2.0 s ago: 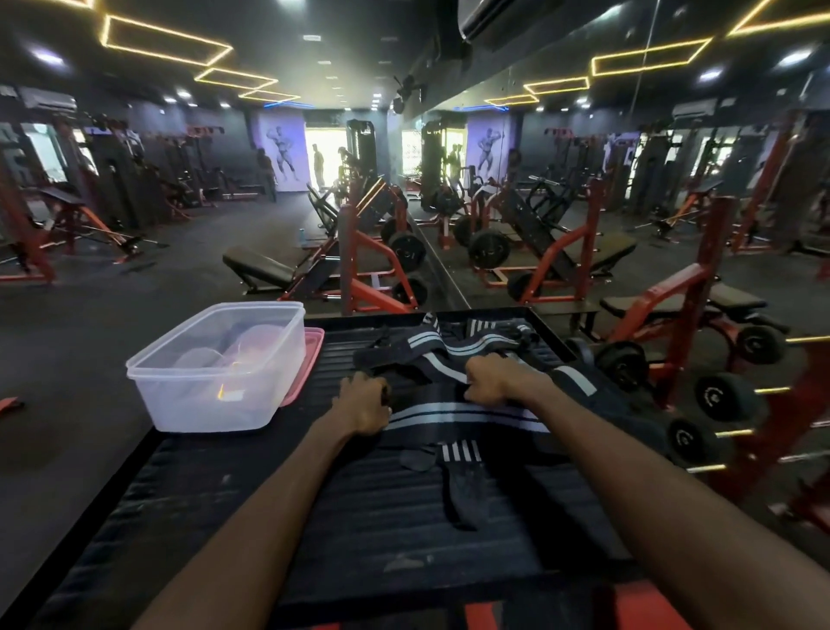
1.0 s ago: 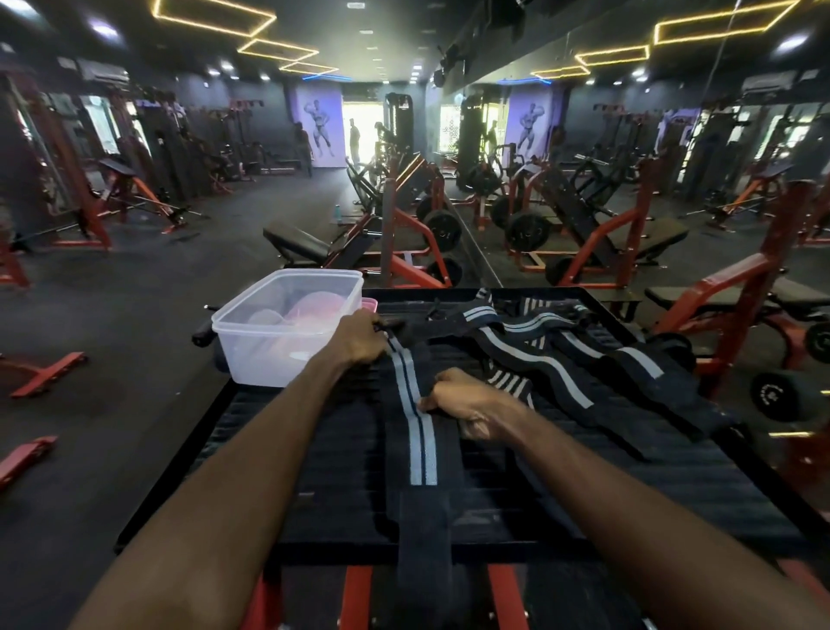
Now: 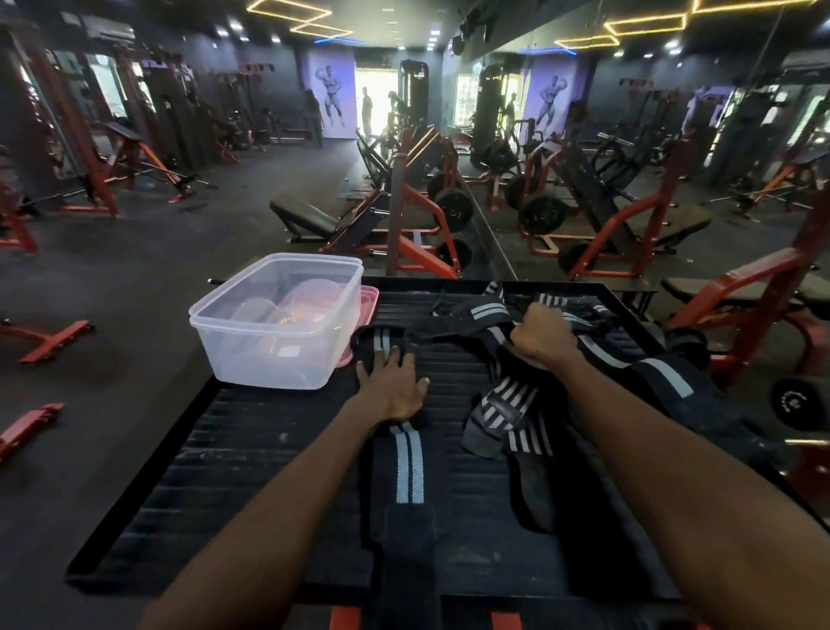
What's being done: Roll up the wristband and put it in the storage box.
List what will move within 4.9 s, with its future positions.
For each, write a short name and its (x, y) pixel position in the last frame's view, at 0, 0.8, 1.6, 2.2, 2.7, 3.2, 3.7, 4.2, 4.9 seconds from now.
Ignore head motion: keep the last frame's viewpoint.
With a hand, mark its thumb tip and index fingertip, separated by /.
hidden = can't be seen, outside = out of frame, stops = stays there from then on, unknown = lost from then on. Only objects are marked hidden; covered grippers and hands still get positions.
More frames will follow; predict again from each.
black wristband with two grey stripes: (403, 435) (412, 451) stops
black wristband with two grey stripes: (495, 322) (518, 318) (561, 302) (528, 332) (445, 396) (441, 385) (450, 392) (447, 392) (452, 396)
left hand: (424, 377)/(408, 364) (490, 324)/(482, 305) (545, 277)/(530, 270) (472, 305)/(458, 329) (417, 345)/(429, 337) (437, 321)/(431, 324) (439, 330)/(435, 328) (438, 330)/(440, 327) (446, 327)/(449, 333)
right hand: (519, 335)/(526, 332) (537, 343)/(527, 337) (567, 303)/(565, 307) (494, 308)/(496, 291) (430, 345)/(431, 333) (451, 326)/(466, 311) (449, 323)/(450, 332) (453, 326)/(450, 327) (456, 330)/(455, 328)

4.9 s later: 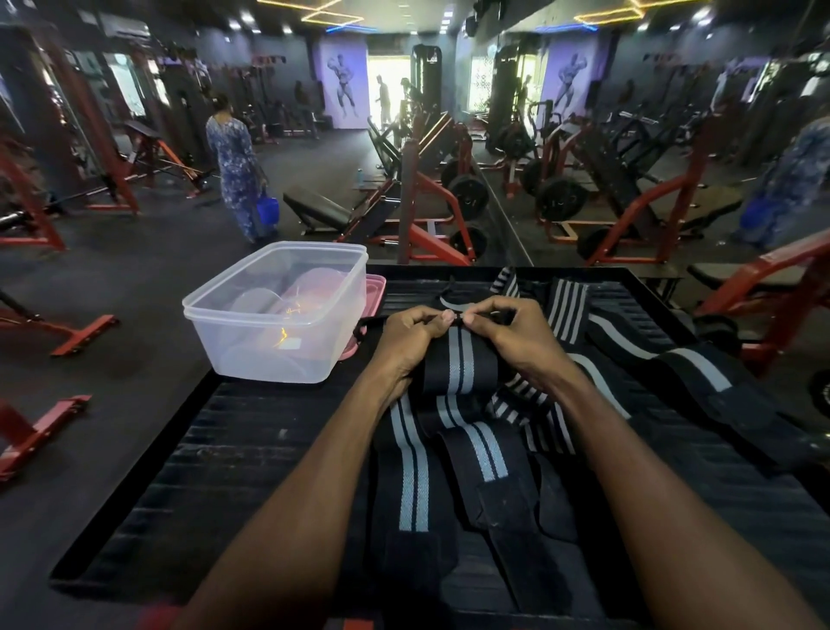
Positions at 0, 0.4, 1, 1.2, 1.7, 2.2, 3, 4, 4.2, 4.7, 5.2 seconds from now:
black wristband with two grey stripes: (459, 390) (457, 387) (454, 389) (455, 390) (458, 388) (462, 386) (458, 390) (448, 368) (446, 362) (449, 357) (459, 349)
left hand: (454, 315)/(457, 322) (453, 322)/(453, 319) (454, 325)/(455, 315) (457, 313)/(462, 321) (454, 317)/(458, 316) (457, 313)/(457, 316) (447, 318)/(451, 313) (440, 317)/(445, 323) (438, 314)/(444, 319) (439, 318)/(444, 310) (447, 321)/(449, 312)

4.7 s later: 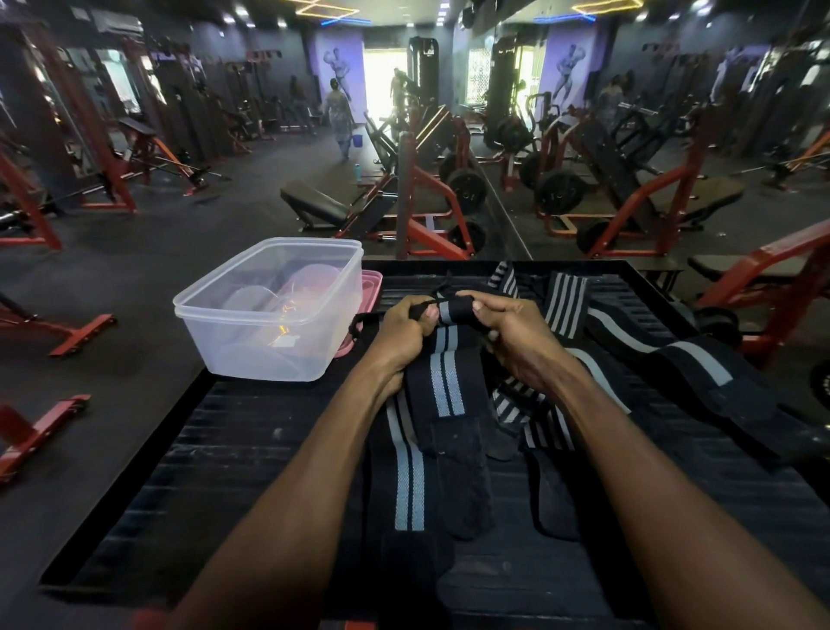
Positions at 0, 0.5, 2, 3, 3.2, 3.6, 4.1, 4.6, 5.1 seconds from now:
black wristband with two grey stripes: (446, 353) (456, 345) (454, 327) (452, 307) (452, 310) (456, 314) (452, 314) (443, 308) (438, 310)
left hand: (435, 313)/(440, 306) (444, 317)/(446, 308) (439, 304)/(436, 311) (440, 302)/(448, 308) (441, 316)/(450, 303) (444, 310)/(448, 308) (447, 315)/(449, 308) (435, 322)/(438, 296) (427, 325)/(419, 293)
right hand: (473, 306)/(456, 304) (460, 321)/(459, 308) (473, 314)/(456, 318) (460, 312)/(458, 296) (455, 307)/(454, 301) (447, 330)/(447, 297) (451, 323)/(454, 303) (439, 324)/(448, 302) (434, 314)/(446, 305)

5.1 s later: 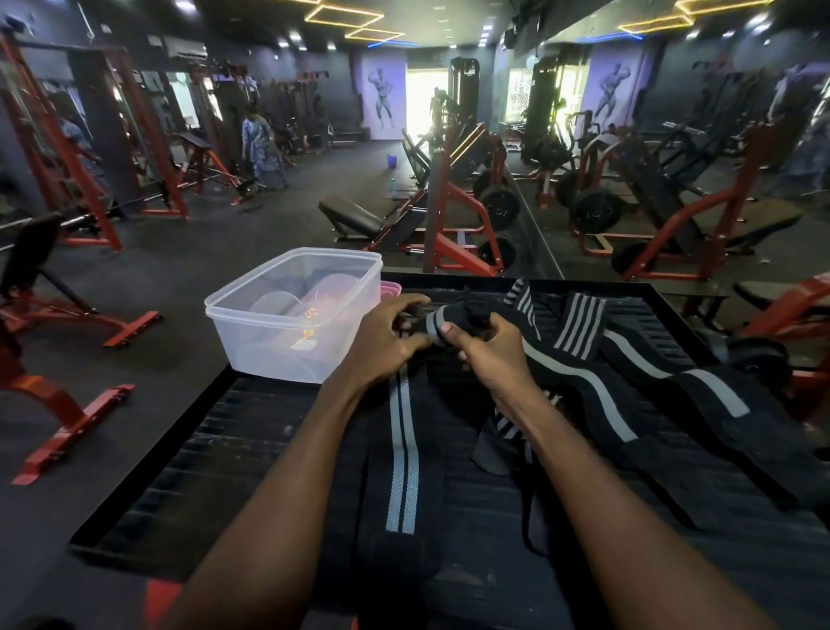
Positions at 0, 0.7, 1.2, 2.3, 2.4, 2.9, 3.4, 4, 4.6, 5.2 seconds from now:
black wristband with two grey stripes: (405, 448) (403, 434) (411, 442) (420, 433) (426, 433) (447, 436) (447, 441) (447, 438) stops
black wristband with two grey stripes: (445, 322) (360, 349) (340, 372) (334, 385) stops
left hand: (434, 336)/(429, 305) (381, 370)/(357, 328) (353, 394)/(334, 341) (433, 354)/(434, 358) (435, 355)/(444, 356) (442, 340)/(442, 345) (447, 343)/(447, 347) (448, 347)/(448, 350) (445, 352)/(444, 349) (447, 340)/(450, 340)
right hand: (441, 326)/(454, 318) (412, 366)/(406, 359) (417, 366)/(423, 366) (450, 337)/(455, 334) (456, 332)/(456, 336) (452, 350)/(444, 351) (457, 344)/(455, 344) (449, 350)/(452, 348) (450, 346)/(450, 351) (456, 342)/(455, 332)

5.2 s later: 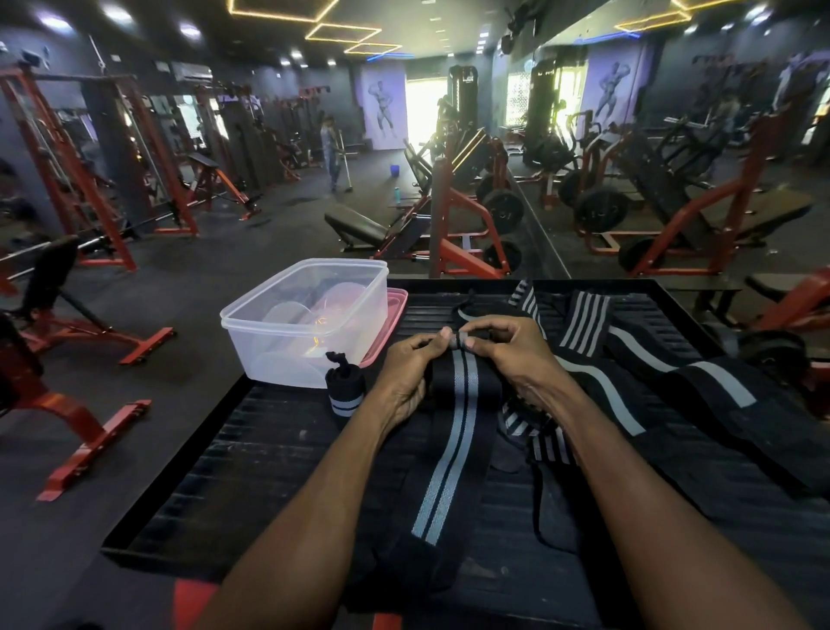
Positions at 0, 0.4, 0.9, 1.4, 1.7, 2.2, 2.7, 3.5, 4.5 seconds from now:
black wristband with two grey stripes: (460, 433) (460, 434) (461, 430) (465, 428) (455, 425) (451, 406) (454, 404) (460, 396) (464, 369)
left hand: (454, 342)/(456, 341) (452, 340)/(452, 337) (453, 337)/(451, 337) (453, 336)/(443, 329) (443, 324)/(451, 341) (445, 340)/(448, 337) (448, 340)/(449, 338) (452, 335)/(450, 337) (456, 345)/(455, 336)

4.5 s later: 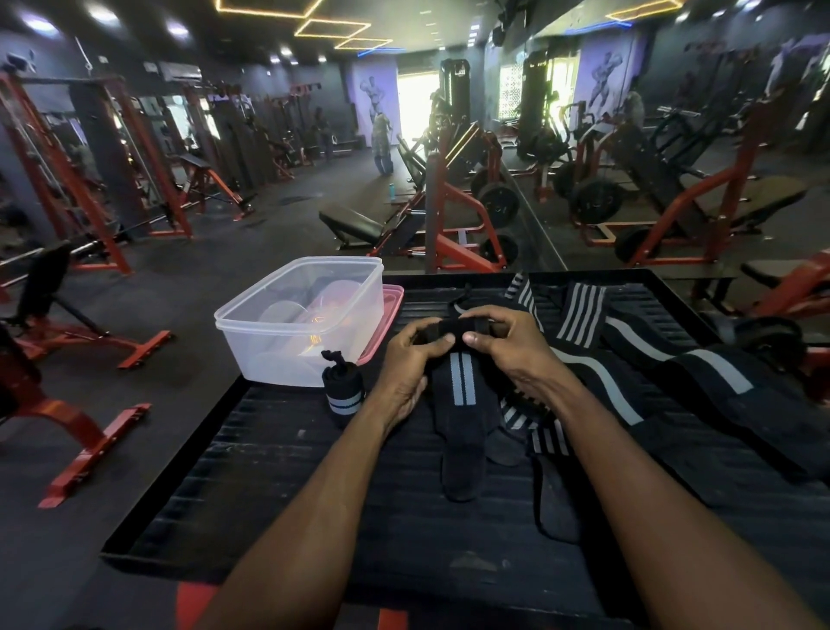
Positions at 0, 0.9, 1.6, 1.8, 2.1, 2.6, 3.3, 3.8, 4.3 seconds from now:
black wristband with two grey stripes: (460, 364) (453, 341) (461, 334) (462, 337) (457, 335) (456, 335) (459, 331) (441, 335) (432, 333)
left hand: (453, 340)/(451, 331) (451, 347)/(444, 325) (457, 337)/(451, 326) (455, 335)/(453, 330) (453, 345)/(452, 319) (450, 339)/(451, 331) (449, 343)/(450, 324) (437, 346)/(436, 322) (398, 319)/(408, 301)
right hand: (462, 341)/(459, 320) (455, 331)/(457, 328) (462, 335)/(461, 325) (460, 343)/(461, 322) (462, 322)/(456, 324) (458, 326)/(457, 326) (453, 346)/(451, 335) (428, 367)/(444, 332) (404, 357)/(423, 328)

